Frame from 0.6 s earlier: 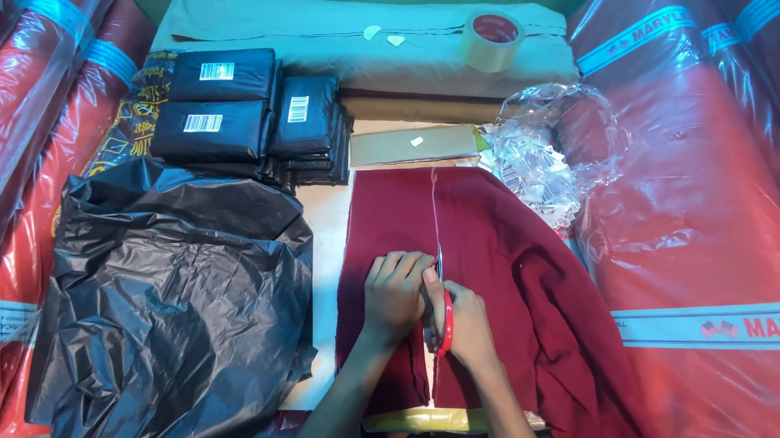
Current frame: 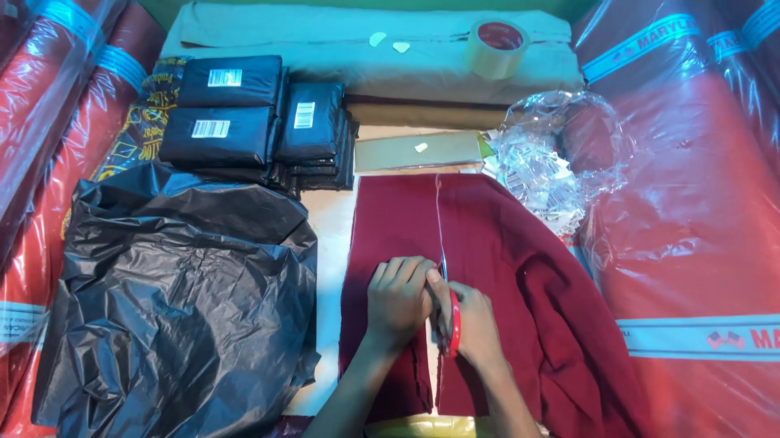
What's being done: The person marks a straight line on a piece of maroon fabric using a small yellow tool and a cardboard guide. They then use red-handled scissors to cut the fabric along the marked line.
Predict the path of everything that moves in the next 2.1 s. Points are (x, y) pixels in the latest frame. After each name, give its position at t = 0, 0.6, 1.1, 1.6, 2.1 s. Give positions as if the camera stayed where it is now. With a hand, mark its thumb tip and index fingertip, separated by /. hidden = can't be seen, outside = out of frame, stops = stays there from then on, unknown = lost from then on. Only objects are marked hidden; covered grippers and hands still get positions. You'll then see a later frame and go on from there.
red-handled scissors: (448, 309) (452, 298) (446, 299) (449, 291) (447, 282)
left hand: (423, 277)/(430, 264) (436, 262)/(440, 251) (428, 262)/(436, 252) (424, 269)/(431, 254) (422, 265)/(429, 253)
right hand: (429, 275)/(438, 319) (433, 259)/(444, 312) (428, 267)/(433, 312) (427, 261)/(432, 305) (425, 247)/(431, 295)

